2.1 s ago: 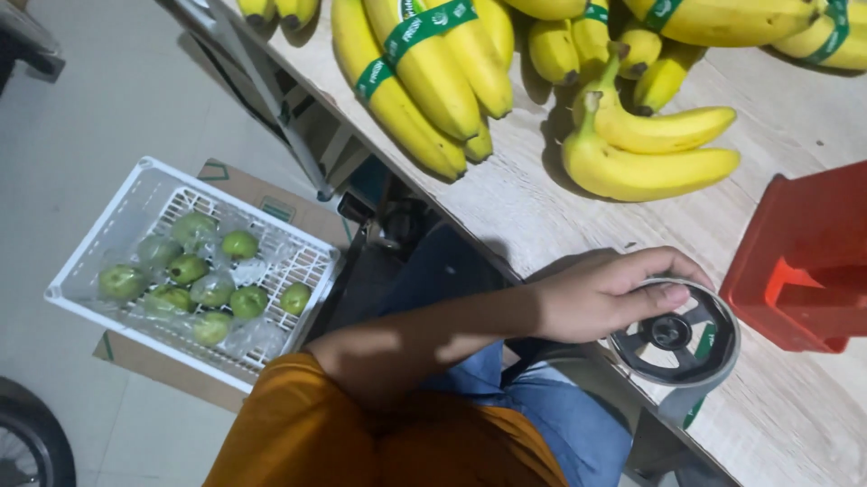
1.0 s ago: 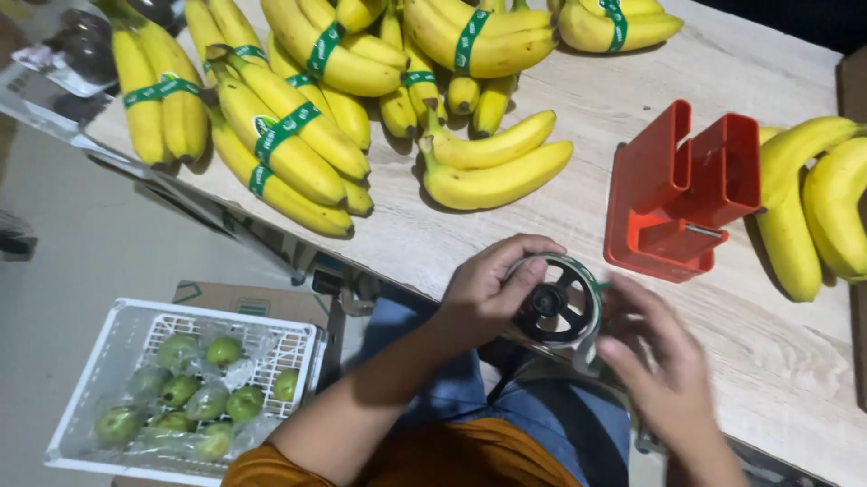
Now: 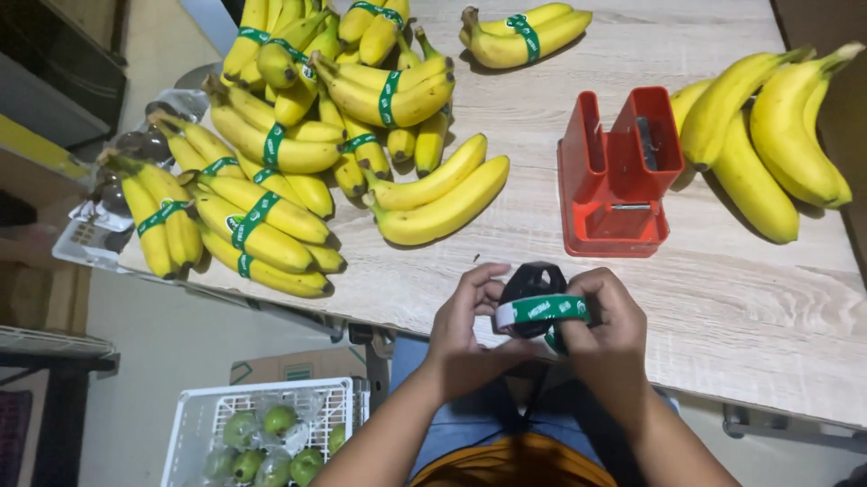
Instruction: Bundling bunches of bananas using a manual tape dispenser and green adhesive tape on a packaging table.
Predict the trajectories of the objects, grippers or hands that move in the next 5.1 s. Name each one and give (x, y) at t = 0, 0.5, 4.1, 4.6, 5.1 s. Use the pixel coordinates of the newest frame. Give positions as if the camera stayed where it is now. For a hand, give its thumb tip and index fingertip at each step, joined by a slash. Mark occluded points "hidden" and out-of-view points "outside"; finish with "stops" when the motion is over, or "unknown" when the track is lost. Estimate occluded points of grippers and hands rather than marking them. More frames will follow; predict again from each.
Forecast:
black plastic spool hub: (532, 291) (502, 261) (499, 272) stops
nearly empty tape roll: (545, 311) (671, 378) hidden hidden hidden
left hand: (519, 332)/(507, 275) (480, 260)/(476, 233) (394, 344)/(386, 338) (385, 321)/(367, 317) (397, 361)/(380, 350)
right hand: (568, 303)/(577, 304) (685, 346)/(649, 341) unknown

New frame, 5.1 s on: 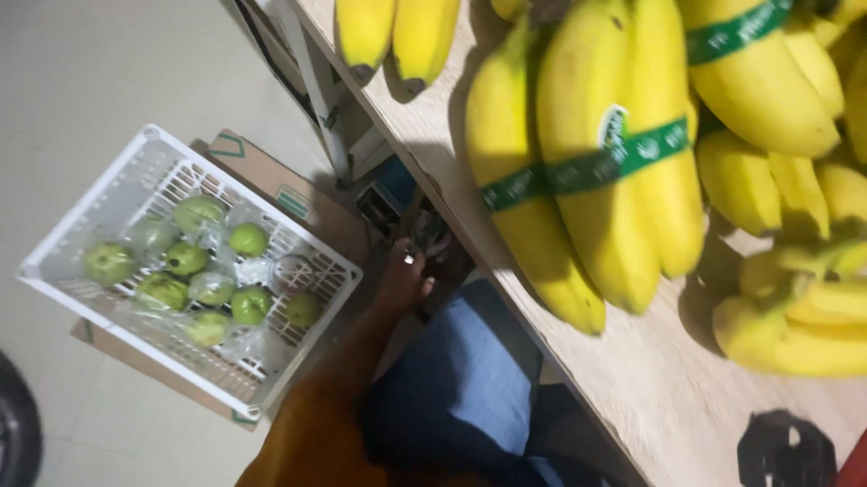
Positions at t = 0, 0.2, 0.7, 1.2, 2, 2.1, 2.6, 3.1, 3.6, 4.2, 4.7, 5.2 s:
full green tape roll: hidden (385, 238) outside outside outside outside outside outside outside outside outside outside
left hand: (432, 286)/(422, 261) (401, 272)/(401, 239) outside outside outside outside outside outside outside outside outside outside

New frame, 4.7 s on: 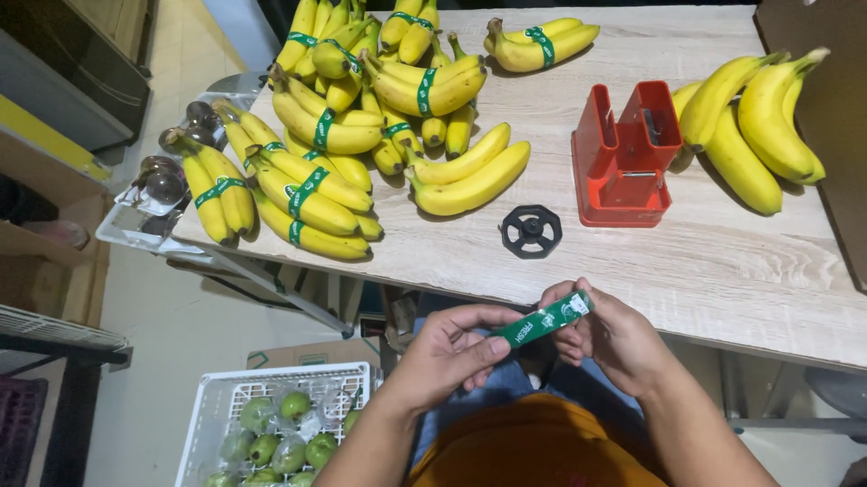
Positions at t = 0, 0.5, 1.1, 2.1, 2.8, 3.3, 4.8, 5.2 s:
full green tape roll: (542, 321) (525, 322) (529, 331) (502, 342) (506, 344) (503, 345) (499, 349) (509, 367)
left hand: (508, 350)/(521, 320) (493, 333)/(498, 323) (500, 334)/(495, 339) (447, 303)/(493, 317) (464, 307)/(494, 328) (467, 304)/(480, 346) (501, 403)/(469, 377) (513, 441)/(482, 386)
right hand: (580, 280)/(541, 310) (578, 289)/(547, 313) (570, 307)/(561, 335) (551, 365)/(536, 359) (539, 357)/(551, 375) (533, 370)/(521, 360) (549, 362)/(540, 312) (536, 407)/(549, 346)

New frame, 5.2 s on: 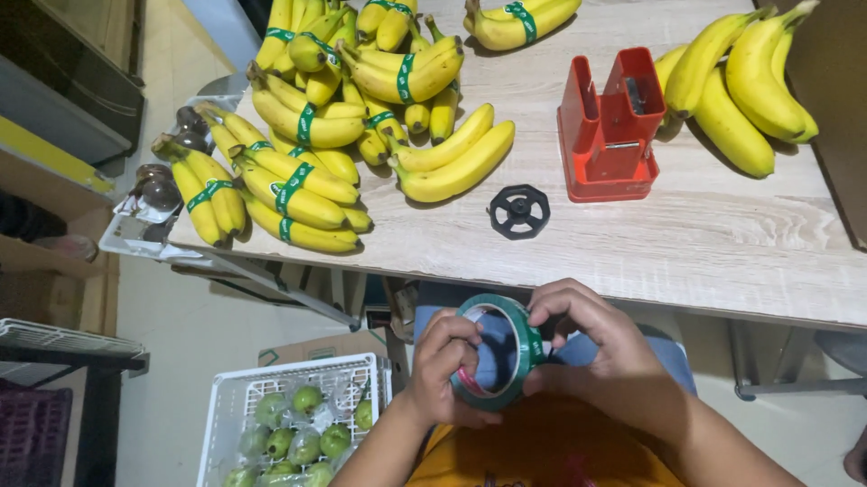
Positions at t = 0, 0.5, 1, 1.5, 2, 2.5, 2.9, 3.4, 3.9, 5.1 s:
full green tape roll: (493, 352) (479, 349) (481, 331) (505, 198) (498, 204) (494, 201) (496, 199) (495, 202) (493, 200) (503, 206)
left hand: (498, 425)/(468, 372) (494, 422)/(464, 359) (498, 387)/(461, 343) (537, 244)/(506, 229) (540, 240)/(505, 222) (534, 240)/(501, 220) (534, 240)/(505, 218) (533, 240)/(503, 221) (533, 238)/(498, 224) (530, 252)/(500, 233)
right hand: (522, 389)/(531, 328) (506, 393)/(525, 341) (514, 357)/(524, 312) (528, 221)/(527, 173) (523, 228)/(519, 198) (517, 224)/(524, 194) (516, 219)/(525, 182) (517, 220)/(530, 194) (518, 217)/(528, 193) (529, 213)/(534, 200)

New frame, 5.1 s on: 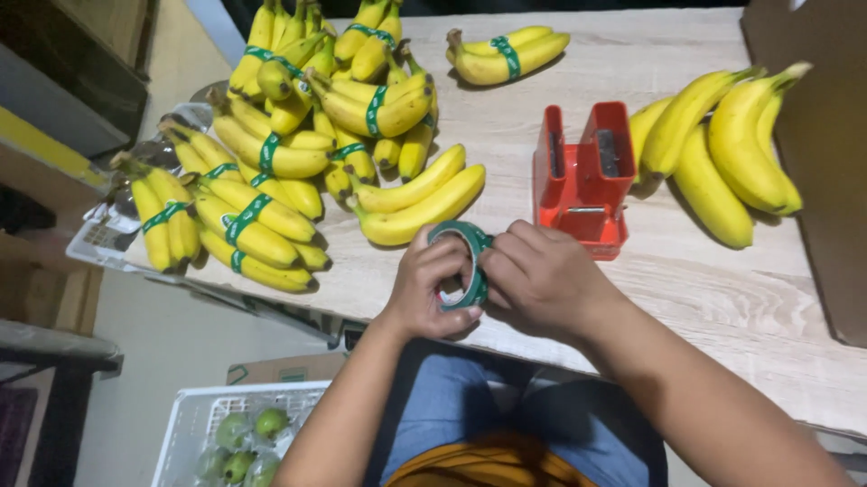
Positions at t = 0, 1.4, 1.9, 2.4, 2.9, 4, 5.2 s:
black plastic spool hub: hidden hidden hidden hidden (500, 260) (500, 260) (481, 265)
full green tape roll: (458, 266) (471, 263) (468, 257) (468, 256) (436, 256) (418, 312) (581, 314)
left hand: (484, 317)/(457, 290) (483, 305)/(453, 294) (483, 295)/(453, 288) (490, 297)/(459, 291) (455, 314)/(424, 289) (425, 325)/(402, 316) (499, 281)/(503, 226)
right hand: (480, 281)/(489, 265) (498, 279)/(506, 270) (495, 285)/(511, 286) (506, 266)/(506, 256) (518, 242)/(510, 237) (520, 291)/(513, 281) (617, 334)/(630, 319)

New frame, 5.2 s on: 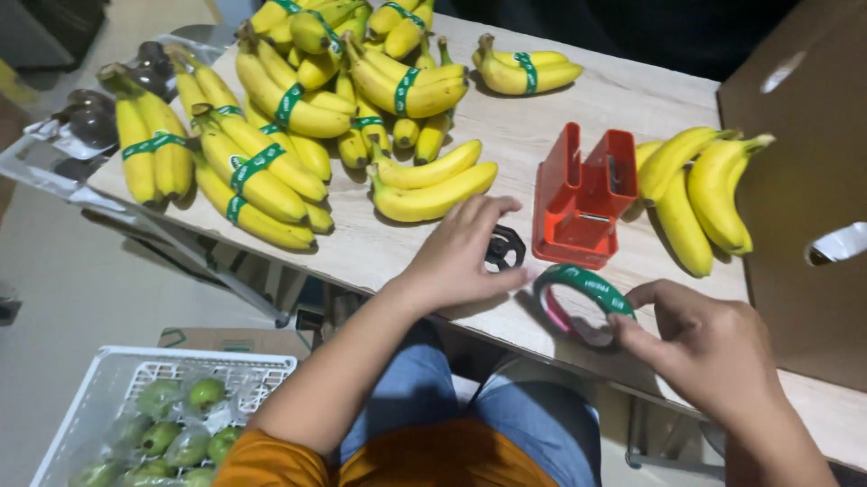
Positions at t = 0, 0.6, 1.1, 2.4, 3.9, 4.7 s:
black plastic spool hub: (503, 248) (521, 276) (540, 287) (563, 301) (548, 289) (538, 291)
full green tape roll: (584, 304) (561, 278) (557, 281) (563, 293) (550, 289) (540, 287)
left hand: (526, 261)/(530, 215) (539, 313)/(513, 229) (556, 336)/(532, 250) (556, 324)/(552, 277) (532, 276)/(538, 267) (533, 266)/(529, 267)
right hand: (615, 324)/(626, 313) (583, 279)/(597, 283) (577, 279)/(590, 282) (598, 304)/(598, 295) (565, 290)/(559, 282) (556, 300)/(545, 281)

